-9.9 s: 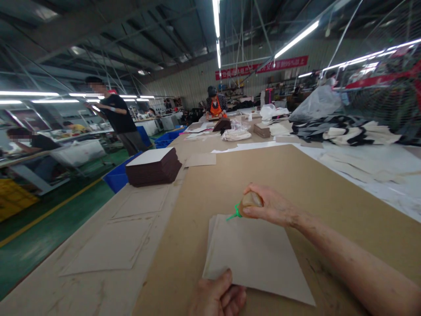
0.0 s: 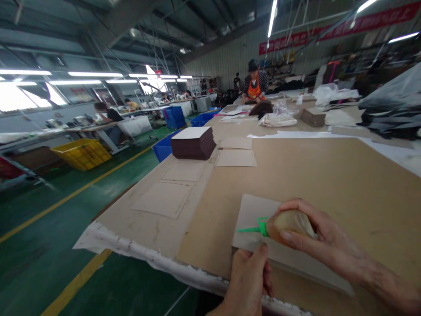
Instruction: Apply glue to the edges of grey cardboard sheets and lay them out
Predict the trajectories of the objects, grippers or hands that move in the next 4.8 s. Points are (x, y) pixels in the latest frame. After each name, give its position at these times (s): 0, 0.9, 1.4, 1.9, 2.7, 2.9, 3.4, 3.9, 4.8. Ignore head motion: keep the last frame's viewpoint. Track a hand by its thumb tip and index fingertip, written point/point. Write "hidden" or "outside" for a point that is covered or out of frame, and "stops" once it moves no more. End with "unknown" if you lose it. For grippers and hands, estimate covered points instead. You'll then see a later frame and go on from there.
glue bottle with green nozzle: (288, 227) (287, 226) (292, 219) (290, 221) (283, 208) (290, 217) (290, 193) (277, 188) (351, 201)
grey cardboard sheet: (283, 241) (296, 254) (290, 242) (288, 241) (285, 237) (286, 239) (286, 235) (284, 233) (282, 230)
left hand: (269, 243)/(270, 271) (272, 246)/(271, 269) (272, 244)/(279, 266) (271, 242)/(281, 265) (268, 242)/(277, 263) stops
right hand: (283, 232)/(281, 218) (285, 229)/(281, 218) (289, 220)/(288, 210) (283, 219)/(283, 210) (278, 211)/(279, 204) (283, 219)/(283, 210) (286, 195)/(289, 188) (274, 192)/(277, 183) (344, 204)/(347, 198)

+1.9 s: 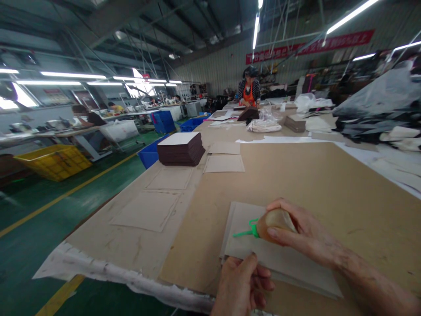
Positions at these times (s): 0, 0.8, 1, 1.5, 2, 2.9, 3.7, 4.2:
glue bottle with green nozzle: (274, 226) (267, 213) (274, 222) (274, 197) (262, 193) (327, 203) (379, 245) (415, 280)
grey cardboard sheet: (273, 246) (271, 242) (272, 244) (273, 240) (272, 239) (271, 235) (274, 235) (274, 234)
left hand: (257, 249)/(267, 272) (255, 248)/(263, 269) (256, 247)/(262, 269) (256, 246)/(262, 269) (257, 245)/(261, 268) (258, 250)/(262, 268) (258, 254)/(259, 263) (259, 255)/(261, 262)
right hand: (267, 225)/(268, 215) (263, 217)/(264, 209) (267, 225)/(267, 215) (270, 200)/(272, 192) (259, 197)/(261, 188) (321, 206)/(324, 200) (369, 246)/(360, 233) (403, 283)/(386, 257)

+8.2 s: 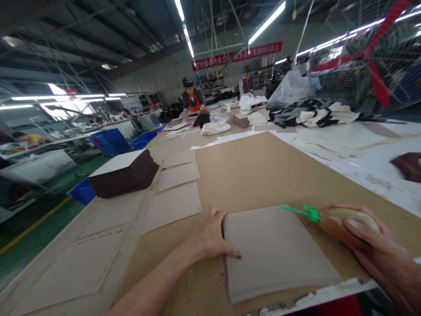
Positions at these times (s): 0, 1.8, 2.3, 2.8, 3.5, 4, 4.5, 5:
glue bottle with green nozzle: (345, 226) hidden hidden (338, 238) (273, 275) (273, 257) (265, 239) (256, 210)
grey cardboard sheet: (275, 248) hidden hidden hidden (265, 247) (275, 257) stops
stack of grey cardboard sheets: (275, 253) hidden hidden (261, 241) stops

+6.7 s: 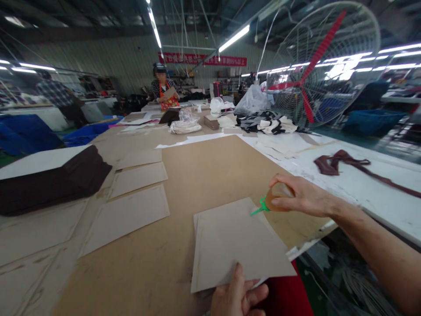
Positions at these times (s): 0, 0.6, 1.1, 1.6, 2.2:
glue bottle with green nozzle: (278, 197) (237, 199) (293, 199) (303, 206) (322, 226)
right hand: (270, 202)/(271, 193) (234, 206)/(234, 194) (286, 202)/(287, 192) (298, 211)/(295, 199) (314, 228)/(305, 213)

